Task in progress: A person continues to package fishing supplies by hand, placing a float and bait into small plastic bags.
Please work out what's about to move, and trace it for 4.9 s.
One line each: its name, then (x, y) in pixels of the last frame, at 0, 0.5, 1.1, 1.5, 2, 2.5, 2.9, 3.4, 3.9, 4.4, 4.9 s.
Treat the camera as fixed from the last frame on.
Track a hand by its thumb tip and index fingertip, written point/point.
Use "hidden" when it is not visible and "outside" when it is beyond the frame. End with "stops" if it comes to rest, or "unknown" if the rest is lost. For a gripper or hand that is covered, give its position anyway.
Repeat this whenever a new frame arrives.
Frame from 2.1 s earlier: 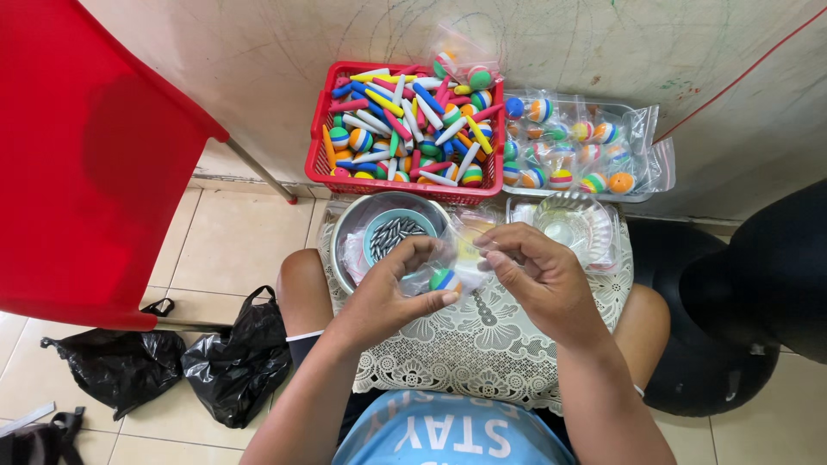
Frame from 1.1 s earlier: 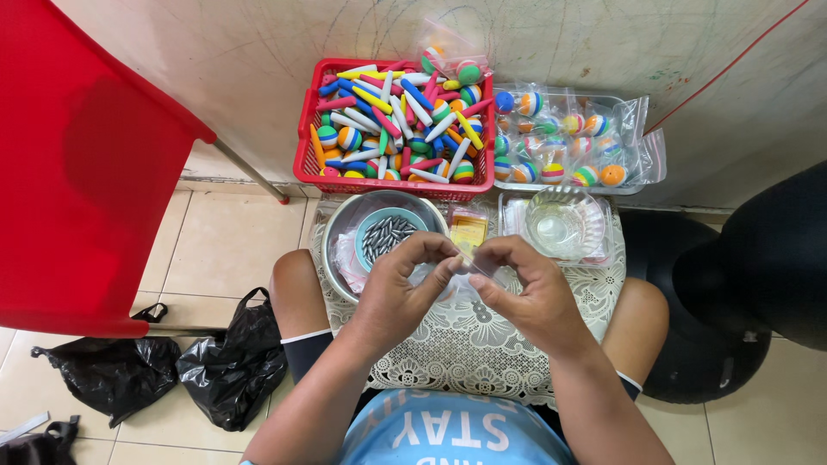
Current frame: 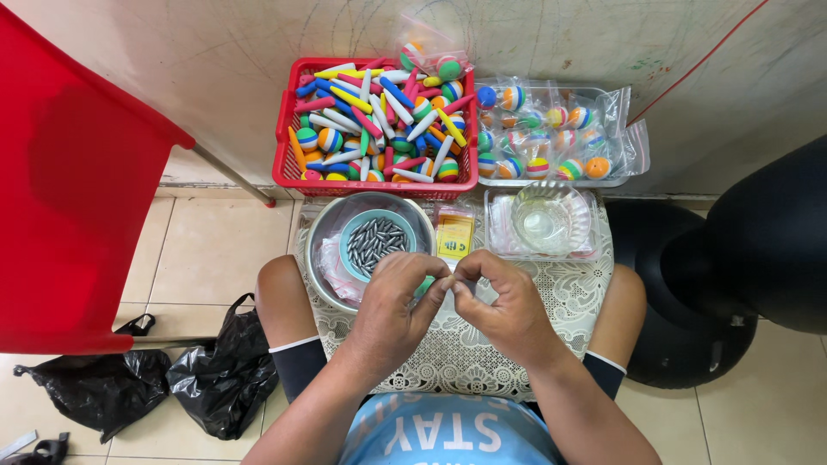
small plastic bag with striped float: (435, 289) (431, 280) (427, 280) (433, 283) (448, 287) (452, 290) (453, 290) (453, 290) (449, 286) (446, 262) (522, 207)
left hand: (450, 280)/(449, 277) (423, 259)/(423, 261) (413, 252)/(414, 254) (410, 248)/(414, 251) (434, 263)/(435, 258) (445, 266)/(442, 256) (441, 268)/(440, 255) (440, 268)/(439, 255) (453, 267)/(451, 254) (458, 275)/(444, 240) (449, 261)/(432, 215)
right hand: (455, 286)/(454, 284) (458, 294)/(457, 296) (463, 295)/(463, 295) (466, 289)/(458, 286) (434, 298)/(426, 308) (434, 298)/(429, 312) (435, 301)/(437, 321) (436, 300)/(436, 319) (454, 281)/(442, 283) (495, 254)/(486, 259) (555, 193)/(539, 189)

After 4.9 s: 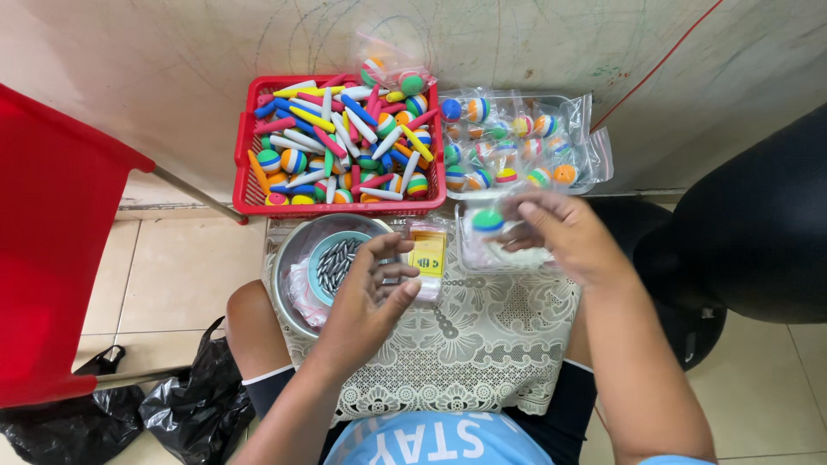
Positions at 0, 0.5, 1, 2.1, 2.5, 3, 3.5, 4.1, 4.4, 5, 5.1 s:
small plastic bag with striped float: (491, 221) (510, 110) (510, 110) hidden hidden (505, 109) stops
left hand: (418, 284)/(400, 236) (374, 291)/(368, 255) (352, 294)/(344, 256) (344, 309)/(337, 267) (340, 310)/(333, 268) (317, 301)/(291, 273) (325, 310)/(302, 284) (320, 299)/(307, 277) (321, 293)/(308, 274) stops
right hand: (522, 206)/(507, 202) (532, 99)/(534, 102) (527, 122)/(526, 105) (448, 130)/(456, 95) (452, 125)/(466, 79) (528, 170)/(536, 132) (533, 288)/(527, 278) (468, 291)/(463, 283) (452, 208)/(431, 198) (359, 179)/(348, 186) (351, 175)/(342, 180)

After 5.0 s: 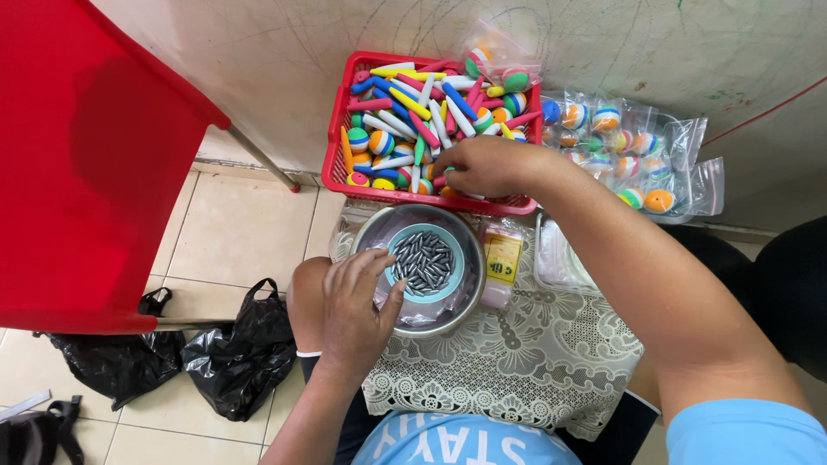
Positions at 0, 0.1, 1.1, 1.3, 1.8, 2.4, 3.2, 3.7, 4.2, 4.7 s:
striped ball float: (381, 142) (381, 142) (375, 142) (388, 167) (431, 254) stops
clear ribbed glass dish: (614, 253) (614, 253) (614, 253) (614, 253) (614, 253) (614, 253) (618, 241) (687, 241) (693, 239) (677, 243)
left hand: (403, 283)/(394, 260) (403, 283)/(394, 260) (408, 283)/(397, 259) (404, 281)/(394, 258) (383, 274)/(379, 254) (419, 288)/(415, 267) (542, 258)/(544, 252) (561, 246)/(565, 220) (579, 234)/(579, 227) (588, 214)/(597, 174)
right hand: (450, 171)/(434, 175) (444, 166)/(429, 168) (364, 131)/(371, 136) (372, 139)/(371, 141) (436, 261)/(428, 265) (557, 335)/(534, 332) (649, 243)/(643, 245) (727, 244)/(718, 247) (733, 244)/(724, 248) (719, 249)/(709, 253)

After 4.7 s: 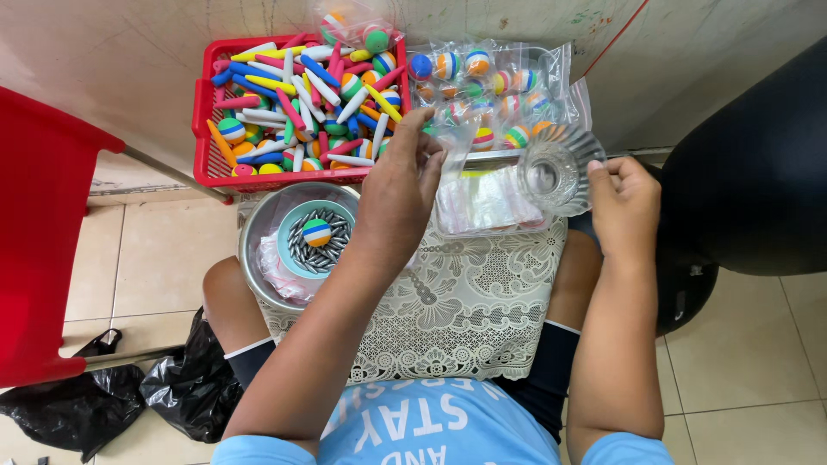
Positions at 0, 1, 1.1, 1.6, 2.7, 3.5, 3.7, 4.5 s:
small clear zip bag: (448, 145) (402, 219) (402, 217) (399, 247) (419, 286) (387, 288) (401, 280) (365, 318)
clear ribbed glass dish: (561, 171) (495, 195) stops
left hand: (441, 156)/(433, 115) (392, 193)/(381, 161) (387, 194)/(378, 167) (353, 229)/(348, 207) (418, 302)/(405, 252) (353, 276)/(353, 278) (386, 312)/(321, 248) (366, 323)/(360, 294)
right hand: (597, 167)/(590, 174) (541, 172)/(538, 177) (525, 195)/(489, 190) (440, 247)/(436, 239) (489, 310)/(461, 262) (445, 295)/(421, 295) (439, 303)/(419, 302) (359, 346)/(342, 341)

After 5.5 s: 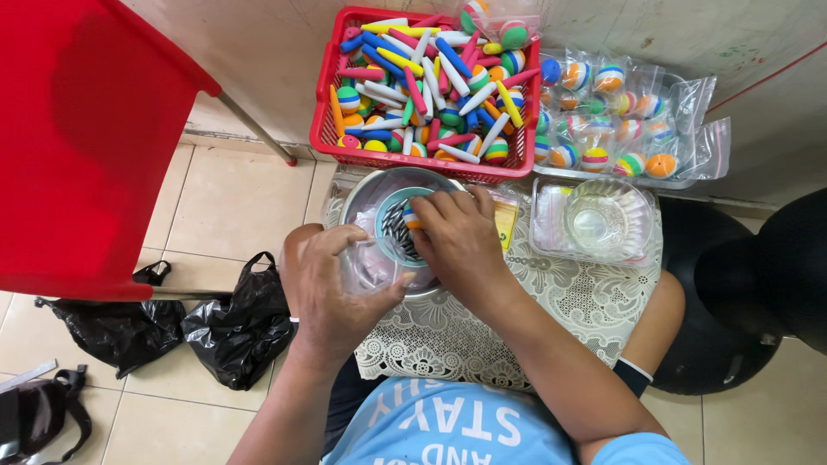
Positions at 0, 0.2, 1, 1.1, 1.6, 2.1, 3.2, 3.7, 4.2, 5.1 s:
striped ball float: (413, 216) (456, 220) (453, 280) (453, 282) (454, 302) (463, 310) (473, 308) (473, 318) (477, 304) (475, 302)
small clear zip bag: (371, 266) (390, 259) (446, 268) (450, 272) (461, 282) (470, 288) (477, 287) (476, 294) (487, 296) (491, 307)
left hand: (414, 282)/(359, 236) (428, 273)/(380, 231) (462, 295)/(445, 230) (471, 291)/(457, 238) (468, 291)/(458, 248) (471, 263)/(466, 264) (490, 278)/(475, 264) (484, 264)/(478, 253) (500, 278)/(497, 272) (502, 294)/(496, 292)
right hand: (413, 231)/(413, 203) (457, 245)/(478, 206) (490, 273)/(474, 274) (492, 269)/(475, 270) (501, 271)/(494, 281) (516, 275)/(512, 298) (500, 272)/(494, 262) (492, 282)/(488, 277) (500, 286)/(496, 281) (499, 301)/(501, 301)

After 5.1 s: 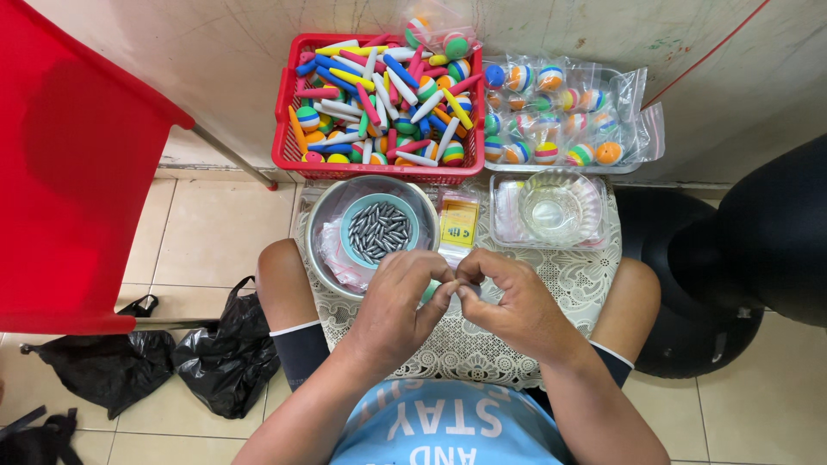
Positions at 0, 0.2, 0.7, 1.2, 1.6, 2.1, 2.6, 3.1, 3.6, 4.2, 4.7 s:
striped ball float: (430, 293) (424, 287) (428, 286) (427, 282) (438, 299) (455, 313) (458, 301) stops
small clear zip bag: (446, 297) (447, 292) (446, 288) (447, 286) (446, 283) (471, 295) (464, 279) stops
left hand: (455, 284)/(449, 283) (444, 277)/(440, 277) (428, 270)/(423, 269) (423, 267)/(419, 267) (417, 267)/(421, 268) (474, 287)/(468, 282) (460, 271)/(454, 274) (453, 269)/(456, 265) stops
right hand: (454, 291)/(455, 291) (460, 294)/(458, 297) (470, 299)/(469, 299) (479, 300)/(479, 300) (459, 298)/(450, 287) (465, 301)/(485, 313) (473, 267)/(468, 277) (463, 269)/(460, 270) (462, 275)/(463, 266) (464, 273)/(463, 264) (466, 269)/(462, 272)

